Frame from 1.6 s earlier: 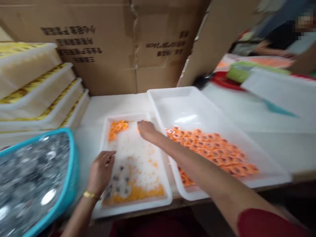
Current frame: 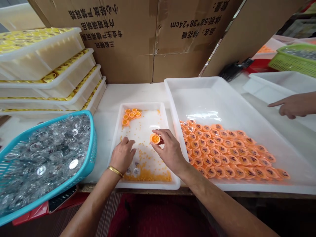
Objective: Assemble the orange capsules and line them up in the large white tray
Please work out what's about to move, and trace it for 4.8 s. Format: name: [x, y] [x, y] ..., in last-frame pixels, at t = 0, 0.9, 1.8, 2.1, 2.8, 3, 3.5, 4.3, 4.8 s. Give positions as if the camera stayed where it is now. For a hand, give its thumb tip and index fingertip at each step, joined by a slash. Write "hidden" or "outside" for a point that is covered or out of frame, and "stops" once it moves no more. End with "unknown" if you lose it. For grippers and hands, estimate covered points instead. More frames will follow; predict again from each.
clear printed capsule lid: hidden hidden hidden hidden hidden hidden [139, 140] [143, 141] [148, 146]
left hand: [136, 150]/[138, 147] [147, 164]/[150, 166] [145, 170]/[148, 173] [146, 157]/[148, 160] [130, 145]/[134, 144] [132, 153]/[133, 150] [139, 139]/[139, 137] [144, 140]/[142, 137] [147, 141]/[144, 142]
right hand: [154, 141]/[152, 132] [156, 145]/[154, 137] [153, 146]/[154, 138] [152, 148]/[153, 139] [151, 146]/[149, 137] [151, 147]/[150, 140] [151, 146]/[151, 141] [153, 143]/[151, 138] [152, 142]/[152, 137]

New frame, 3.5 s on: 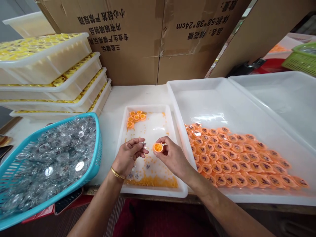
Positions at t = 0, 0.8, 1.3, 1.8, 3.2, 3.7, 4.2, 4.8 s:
clear printed capsule lid: [144, 144] [149, 145] [154, 150] [153, 149] [148, 146] [149, 146] [150, 147] [154, 150]
left hand: [144, 143]/[144, 141] [150, 144]/[148, 141] [153, 146]/[149, 146] [152, 147]/[150, 148] [149, 147]/[147, 141] [150, 149]/[147, 144] [149, 149]/[147, 146] [154, 149]/[152, 145]

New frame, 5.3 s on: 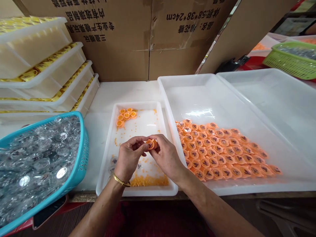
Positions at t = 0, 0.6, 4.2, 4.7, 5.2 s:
right hand: [150, 146]/[147, 139] [149, 148]/[146, 139] [233, 128]/[233, 126] [237, 130]/[231, 127] [239, 132]/[231, 128]

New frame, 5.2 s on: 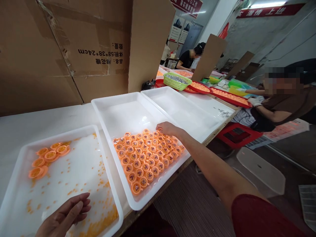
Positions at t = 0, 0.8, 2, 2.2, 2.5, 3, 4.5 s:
orange capsule: [62, 150] [62, 150] [62, 150] [62, 150] [62, 149] [60, 173] [60, 186]
left hand: [80, 199]/[86, 195] [82, 199]/[87, 196] outside outside outside [19, 221]/[16, 228] [52, 197]/[56, 184]
right hand: [161, 131]/[157, 130] [164, 131]/[160, 129] [70, 174]/[70, 169] [72, 155]/[73, 147] [69, 149]/[67, 147] [69, 172]/[66, 176] [63, 181]/[65, 180]

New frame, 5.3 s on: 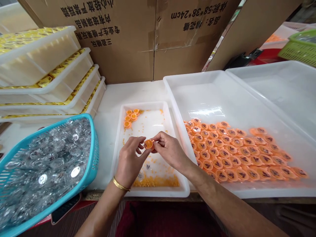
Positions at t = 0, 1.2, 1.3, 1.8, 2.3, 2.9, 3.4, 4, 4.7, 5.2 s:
orange capsule: [149, 144] [150, 139] [151, 139] [151, 138] [149, 140] [151, 139] [153, 141] [155, 143] hidden hidden
left hand: [149, 146]/[146, 139] [150, 143]/[148, 138] [150, 144]/[149, 139] [149, 143]/[148, 140] [148, 145]/[147, 140] [145, 138]/[150, 141] [146, 138]/[150, 149] [149, 138]/[151, 148] [137, 143]/[137, 144] [140, 146]/[139, 147]
right hand: [152, 142]/[152, 142] [152, 142]/[151, 133] [152, 142]/[150, 134] [151, 142]/[150, 131] [150, 143]/[148, 136] [154, 137]/[151, 140] [154, 135]/[151, 140] [152, 140]/[152, 139] [253, 121]/[250, 118] [254, 125]/[242, 124]

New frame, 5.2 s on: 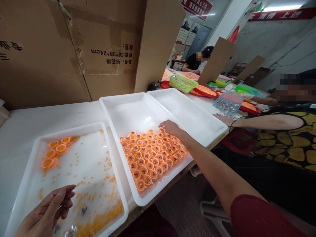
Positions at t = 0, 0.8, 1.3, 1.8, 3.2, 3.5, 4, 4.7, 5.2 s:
orange capsule: [48, 163] [48, 163] [48, 163] [47, 163] [59, 189] [62, 189] [66, 177] [63, 189] [60, 188]
left hand: [65, 189]/[70, 188] [69, 189]/[75, 188] [48, 199]/[59, 193] [5, 225]/[23, 215] [61, 178]/[66, 181] [52, 185]/[62, 187] [78, 216]/[85, 208] [52, 187]/[52, 187] [55, 190]/[57, 185]
right hand: [164, 129]/[160, 129] [165, 130]/[162, 131] [77, 158]/[71, 159] [47, 166]/[54, 159] [65, 189]/[60, 184] [69, 180]/[70, 181] [74, 173]/[74, 174] [73, 180]/[69, 184] [69, 179]/[67, 183]

